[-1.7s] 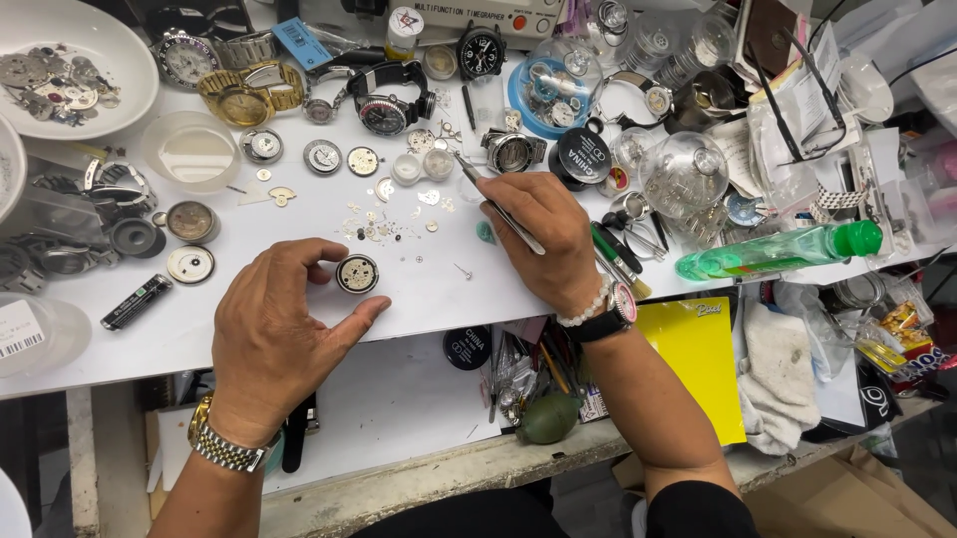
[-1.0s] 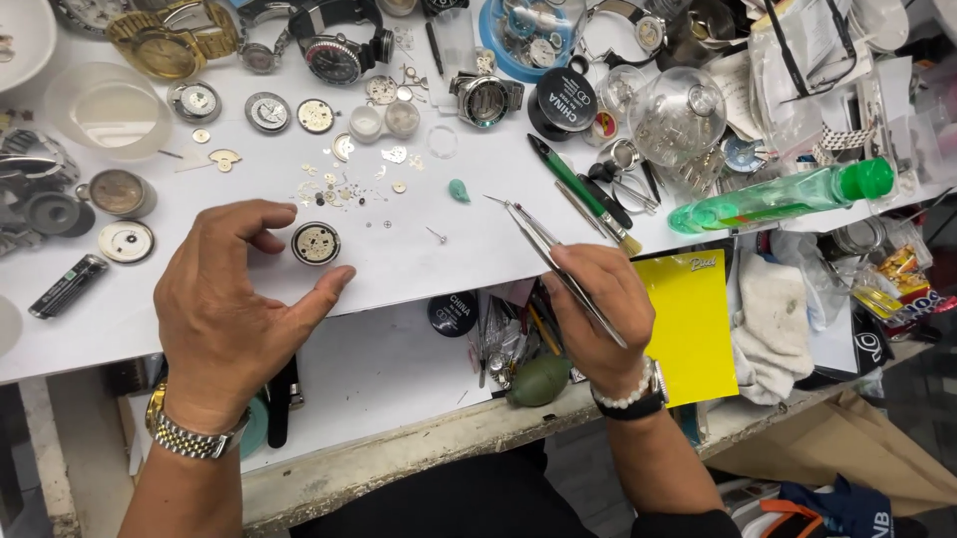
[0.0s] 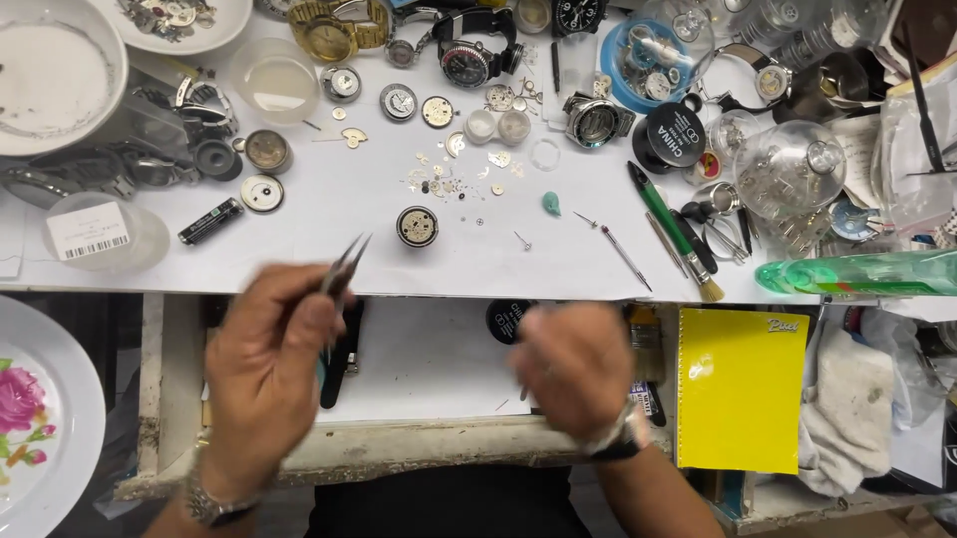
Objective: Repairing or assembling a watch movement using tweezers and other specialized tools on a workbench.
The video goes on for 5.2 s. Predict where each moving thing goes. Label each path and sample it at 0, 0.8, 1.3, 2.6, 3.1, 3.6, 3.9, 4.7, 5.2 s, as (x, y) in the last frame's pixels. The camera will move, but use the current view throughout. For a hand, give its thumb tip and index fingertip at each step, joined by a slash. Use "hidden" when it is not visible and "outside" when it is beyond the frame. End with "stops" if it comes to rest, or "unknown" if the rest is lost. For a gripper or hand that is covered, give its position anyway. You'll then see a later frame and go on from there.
metal tweezers: (338, 278) (421, 218) (408, 257) (502, 258) (509, 262) (536, 315) (533, 313) (613, 293) (599, 289)
watch movement in round black holder: (417, 227) (417, 227) (417, 227) (394, 202) (396, 202) (428, 211) stops
left hand: (323, 310)/(339, 276) (432, 230)/(393, 138) (400, 288)/(405, 242) (412, 211)/(364, 143) (411, 213)/(366, 146) (446, 222)/(411, 149) (449, 222)/(415, 149) (539, 281)/(533, 269) (536, 193)/(541, 210)
right hand: (528, 333)/(533, 325) (597, 216)/(607, 208) (589, 233)/(605, 227) (489, 245)/(495, 228) (496, 249)/(499, 233) (532, 308)/(521, 295) (533, 309)/(513, 306) (592, 278)/(605, 264) (585, 267)/(588, 251)

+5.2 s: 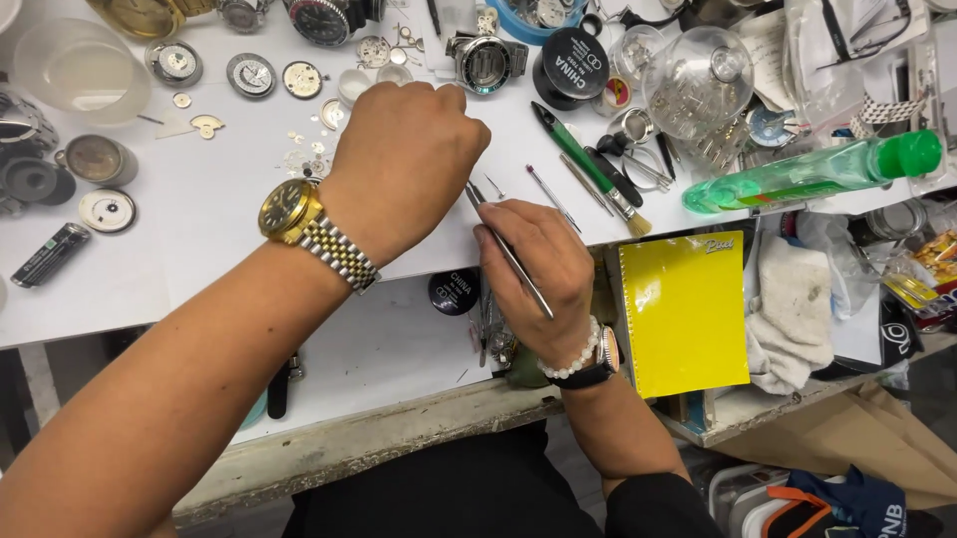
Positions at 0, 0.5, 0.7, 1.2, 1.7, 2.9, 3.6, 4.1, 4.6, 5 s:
metal tweezers: (505, 248) (538, 292) (539, 315) (283, 296) (331, 239) (314, 244) (299, 245) (301, 246) stops
left hand: (433, 153)/(440, 171) (452, 160)/(463, 176) (459, 235)/(455, 257) (275, 313)/(292, 269) (297, 255)/(314, 224) (288, 253)/(289, 239) (274, 251)/(280, 243) (275, 253)/(279, 241) (279, 253)/(280, 241) (284, 258)/(285, 244)
right hand: (488, 227)/(485, 209) (515, 260)/(524, 248) (525, 309)/(545, 298) (503, 224)/(515, 208) (467, 209)/(486, 189) (346, 60)/(338, 61) (339, 62)/(330, 70) (343, 63)/(333, 69) (341, 63)/(331, 70) (431, 112)/(428, 96)

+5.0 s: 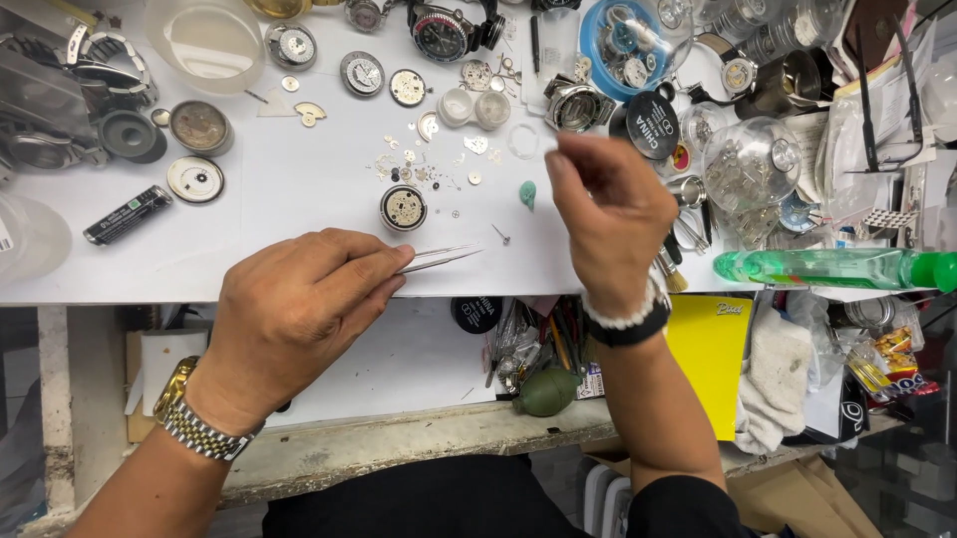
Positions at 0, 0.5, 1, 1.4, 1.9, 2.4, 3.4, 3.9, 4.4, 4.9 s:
metal tweezers: (422, 262) (425, 257) (430, 253) (437, 254) (442, 252) (441, 253) (441, 253) (441, 251) (442, 252) (424, 253)
short oiler pin with dark red head: hidden hidden (515, 221) (502, 241) (499, 241) (498, 242) (497, 242) (496, 242) (498, 242) (559, 218)
left hand: (396, 267)/(403, 255) (404, 264)/(401, 250) (412, 256)/(404, 250) (418, 254)/(413, 252) (428, 250)/(408, 259) (426, 248)/(404, 260) (423, 247)/(409, 256) (428, 248)/(405, 260) (428, 250)/(405, 262) (401, 260)/(399, 249)
right hand: (556, 156)/(559, 141) (530, 256)/(533, 243) (531, 222)/(531, 212) (522, 239)/(519, 238) (518, 240)/(515, 237) (519, 242)/(515, 237) (517, 241)/(514, 238) (516, 240)/(514, 239) (519, 237)/(517, 239) (576, 224)/(581, 210)

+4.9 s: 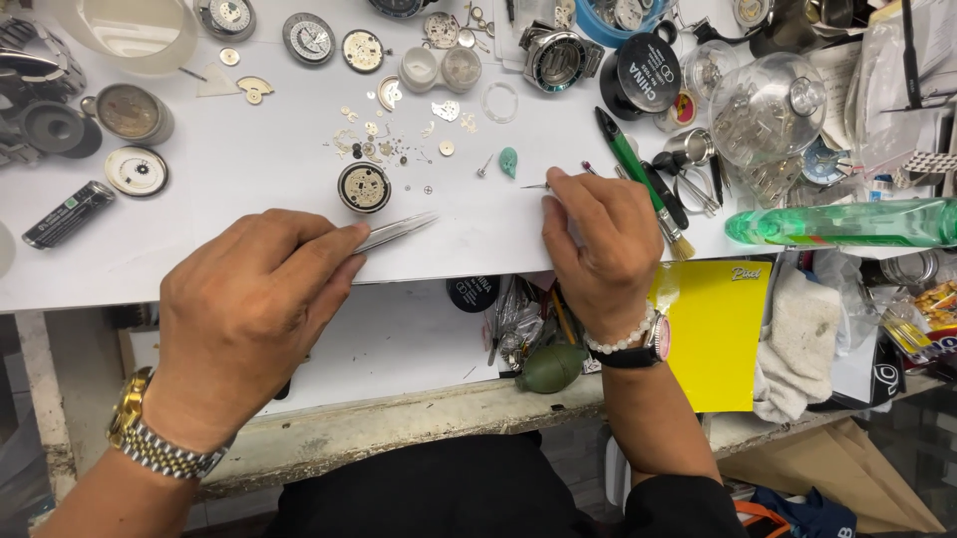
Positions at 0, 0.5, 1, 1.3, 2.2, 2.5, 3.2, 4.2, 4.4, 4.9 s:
metal tweezers: (381, 236) (504, 279) (507, 233) (486, 227) (493, 233) (486, 235) stops
left hand: (356, 245)/(351, 234) (518, 409)/(488, 325) (385, 207)/(308, 113) (375, 204)/(314, 120) (373, 206)/(317, 120) stops
right hand: (555, 193)/(558, 176) (483, 288)/(504, 268) (476, 219)/(484, 188) (461, 215)/(467, 195) (467, 220)/(474, 197) (464, 223)/(468, 204) (459, 220)/(462, 203) (463, 225)/(465, 209) stops

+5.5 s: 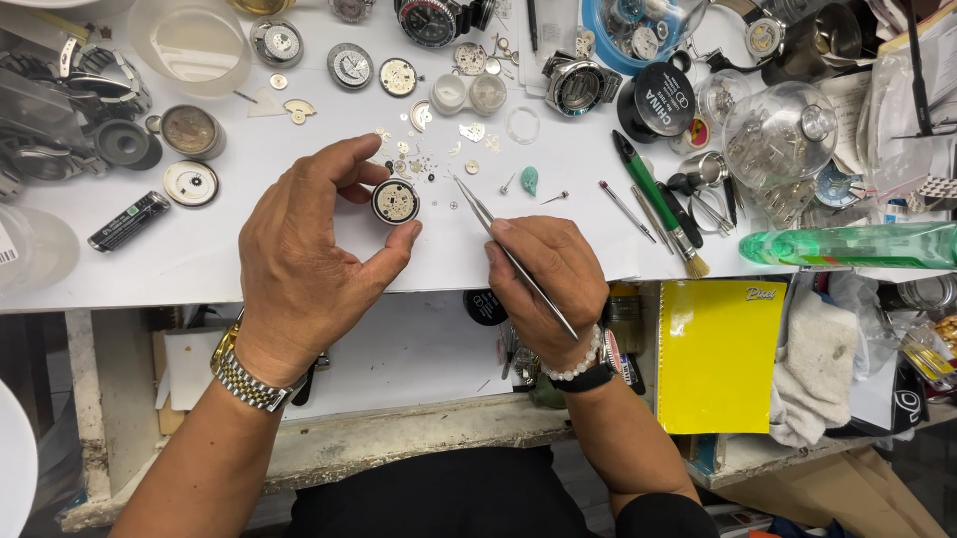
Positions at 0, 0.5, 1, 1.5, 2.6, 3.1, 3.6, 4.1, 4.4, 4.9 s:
metal tweezers: (516, 257) (545, 320) (538, 311) (539, 310) (530, 312) (530, 313) (530, 312) stops
left hand: (409, 220)/(369, 145) (477, 296)/(466, 270) (490, 298)/(495, 264) (489, 294)/(493, 262) (484, 291)/(491, 264) (482, 292)/(491, 264) (483, 293)/(491, 265) (483, 297)/(490, 269) (484, 302)/(487, 275) (483, 304)/(485, 277)
right hand: (496, 243)/(498, 230) (527, 306)/(534, 298) (522, 296)/(528, 286) (523, 296)/(529, 288) (514, 299)/(519, 291) (514, 296)/(520, 292) (512, 295)/(517, 291) (522, 293)/(526, 289) (521, 301)/(508, 298) (516, 296)/(528, 285)

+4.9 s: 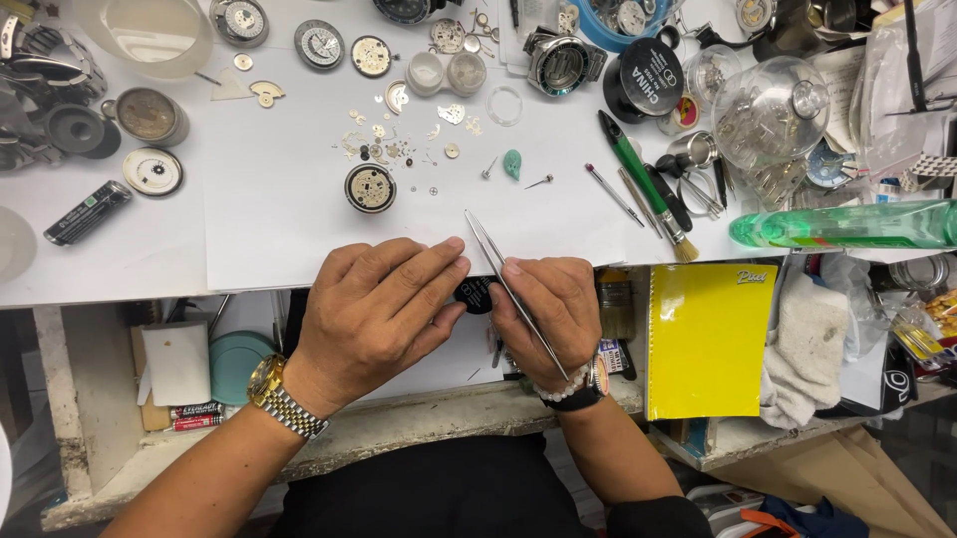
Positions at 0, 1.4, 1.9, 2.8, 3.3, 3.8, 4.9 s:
metal tweezers: (516, 293) (432, 281) (433, 281) (479, 274) (551, 276) (497, 257) (456, 242)
watch movement in round black holder: (369, 188) (368, 188) (368, 189) (367, 188) (381, 202) (390, 227) (382, 227)
left hand: (462, 291)/(463, 263) (366, 220)/(300, 144) (360, 218)/(303, 143) (381, 212)/(299, 128) (388, 227)/(341, 121) (403, 247)/(355, 160) (408, 248)/(334, 162)
right hand: (497, 282)/(508, 271) (416, 273)/(412, 257) (414, 270)/(409, 257) (461, 275)/(466, 254) (525, 259)/(539, 239) (475, 251)/(487, 226) (431, 235)/(435, 214)

